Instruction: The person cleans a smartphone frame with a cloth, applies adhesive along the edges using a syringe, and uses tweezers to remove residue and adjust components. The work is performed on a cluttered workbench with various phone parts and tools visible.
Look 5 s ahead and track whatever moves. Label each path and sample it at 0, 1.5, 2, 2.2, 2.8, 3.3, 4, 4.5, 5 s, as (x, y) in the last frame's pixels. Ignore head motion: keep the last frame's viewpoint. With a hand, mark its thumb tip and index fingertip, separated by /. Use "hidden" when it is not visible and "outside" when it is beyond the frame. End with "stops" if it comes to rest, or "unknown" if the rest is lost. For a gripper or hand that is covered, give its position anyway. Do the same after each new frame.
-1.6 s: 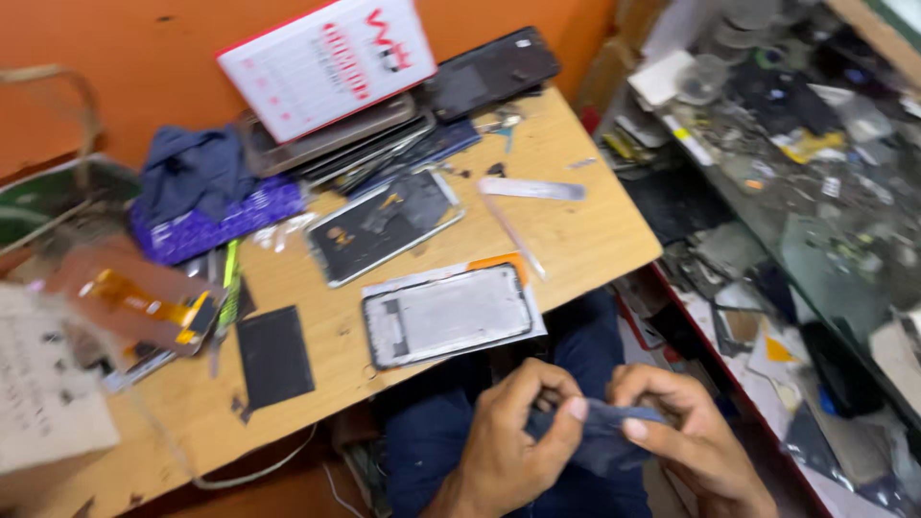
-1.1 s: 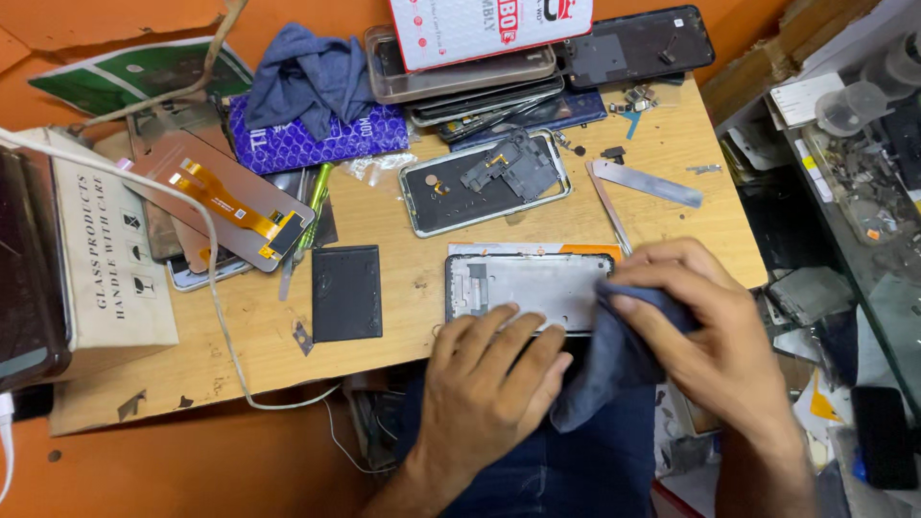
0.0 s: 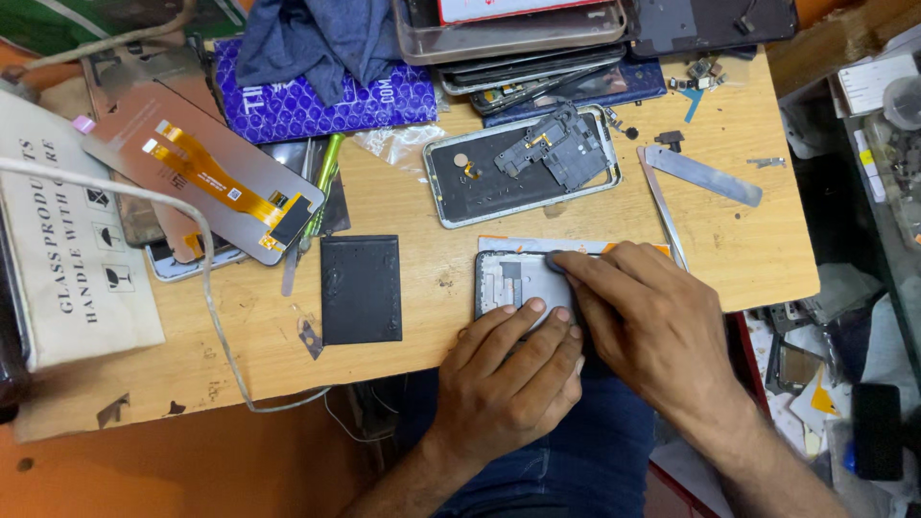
blue cleaning cloth: (593, 345) (606, 367) (606, 358) (613, 379) (609, 379) (698, 327) (708, 332) (616, 394) (633, 392)
right hand: (573, 292)/(558, 255) (576, 295)/(556, 261) (578, 288)/(559, 258) (564, 291)/(548, 258) (567, 287)/(548, 257) (546, 287)/(527, 261) (547, 286)/(525, 257) (544, 283)/(522, 252) (579, 288)/(557, 257)

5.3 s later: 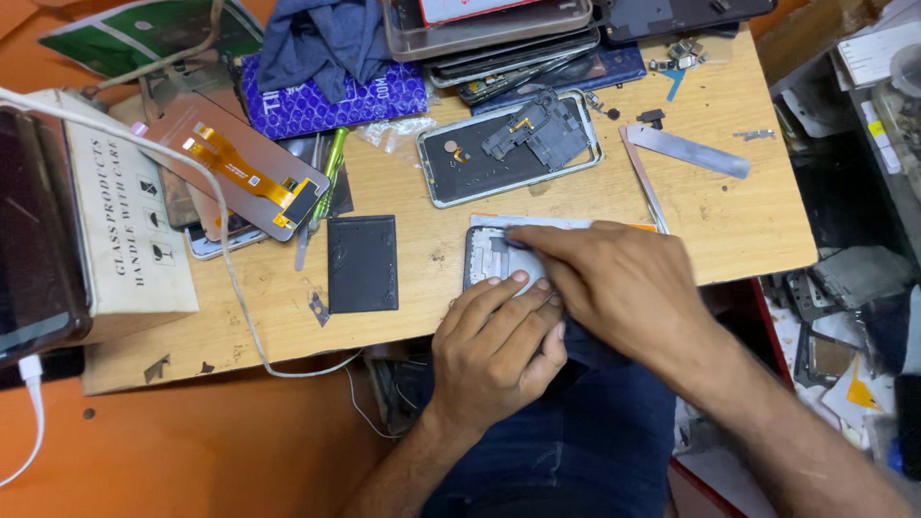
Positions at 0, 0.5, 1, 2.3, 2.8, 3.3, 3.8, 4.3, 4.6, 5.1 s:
blue cleaning cloth: (594, 350) (602, 338) (589, 326) (757, 177) stops
metal tweezers: (646, 187) (646, 187) (646, 187) (669, 201) (644, 253) (635, 263) (636, 259) (635, 259) (635, 257) (621, 259)
right hand: (548, 261)/(529, 232) (577, 263)/(558, 234) (576, 267)/(557, 238) (673, 212)/(679, 199) (609, 256)/(621, 239) (604, 268)/(604, 240) (599, 265)/(597, 239) (597, 261)/(591, 238) (592, 256)/(586, 233) (589, 258)/(583, 232)

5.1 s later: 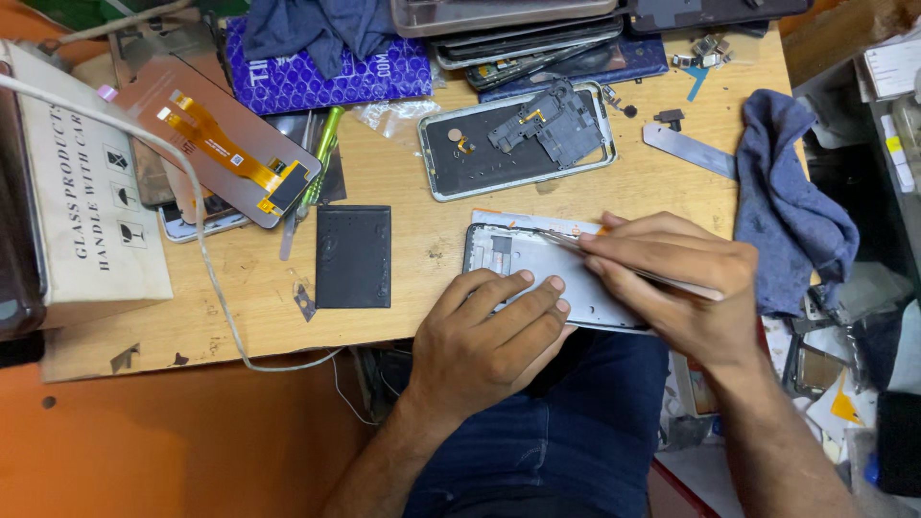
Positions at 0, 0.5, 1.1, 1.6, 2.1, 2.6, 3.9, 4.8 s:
metal tweezers: (632, 268) (623, 269) (616, 280) (616, 273) (594, 271) (594, 265) (611, 250) (621, 250)
right hand: (595, 263)/(591, 236) (598, 268)/(596, 239) (592, 278)/(582, 251) (605, 286)/(573, 262) (609, 287)/(571, 261) (623, 291)/(564, 253) (617, 267)/(582, 237) (614, 266)/(587, 225)

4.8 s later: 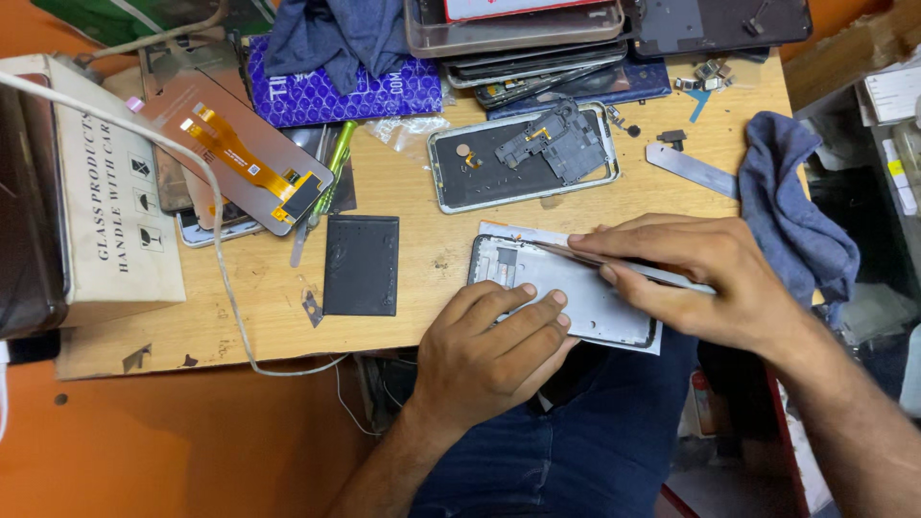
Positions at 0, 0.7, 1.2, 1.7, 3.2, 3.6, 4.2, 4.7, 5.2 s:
metal tweezers: (623, 266) (623, 264) (626, 268) (611, 264) (611, 267) (598, 268) (599, 269) (611, 270) (591, 270)
right hand: (616, 281)/(590, 241) (611, 277)/(584, 235) (612, 281)/(592, 246) (612, 283)/(589, 258) (591, 280)/(568, 256) stops

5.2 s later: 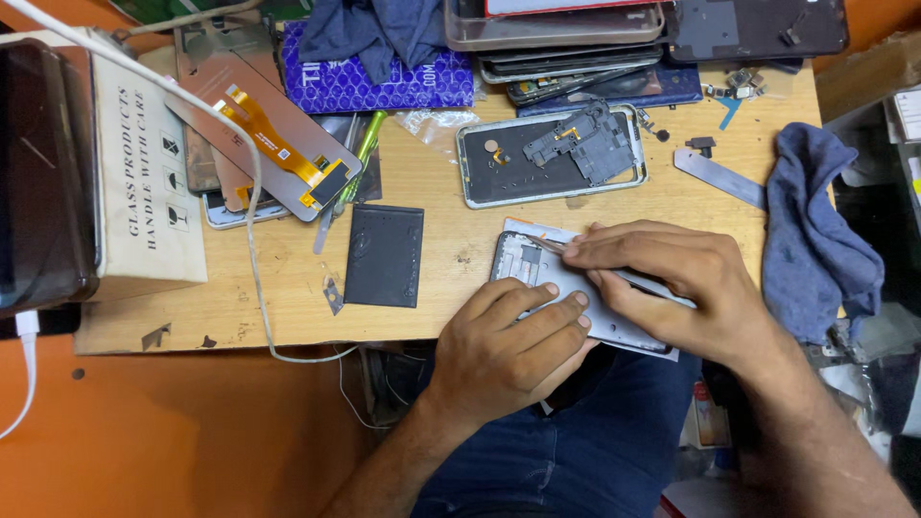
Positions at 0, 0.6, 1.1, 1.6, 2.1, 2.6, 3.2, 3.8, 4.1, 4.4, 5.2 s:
metal tweezers: (614, 272) (612, 269) (622, 271) (602, 268) (608, 271) (595, 263) (602, 264) stops
left hand: (586, 346)/(580, 325) (586, 347)/(581, 326) (585, 345)/(580, 326) (588, 346)/(583, 325) (532, 266)/(492, 228) (531, 267)/(495, 235) stops
right hand: (609, 287)/(589, 257) (606, 286)/(585, 255) (600, 281)/(577, 255) (598, 283)/(576, 256) (598, 287)/(576, 255) (589, 281)/(569, 253) stops

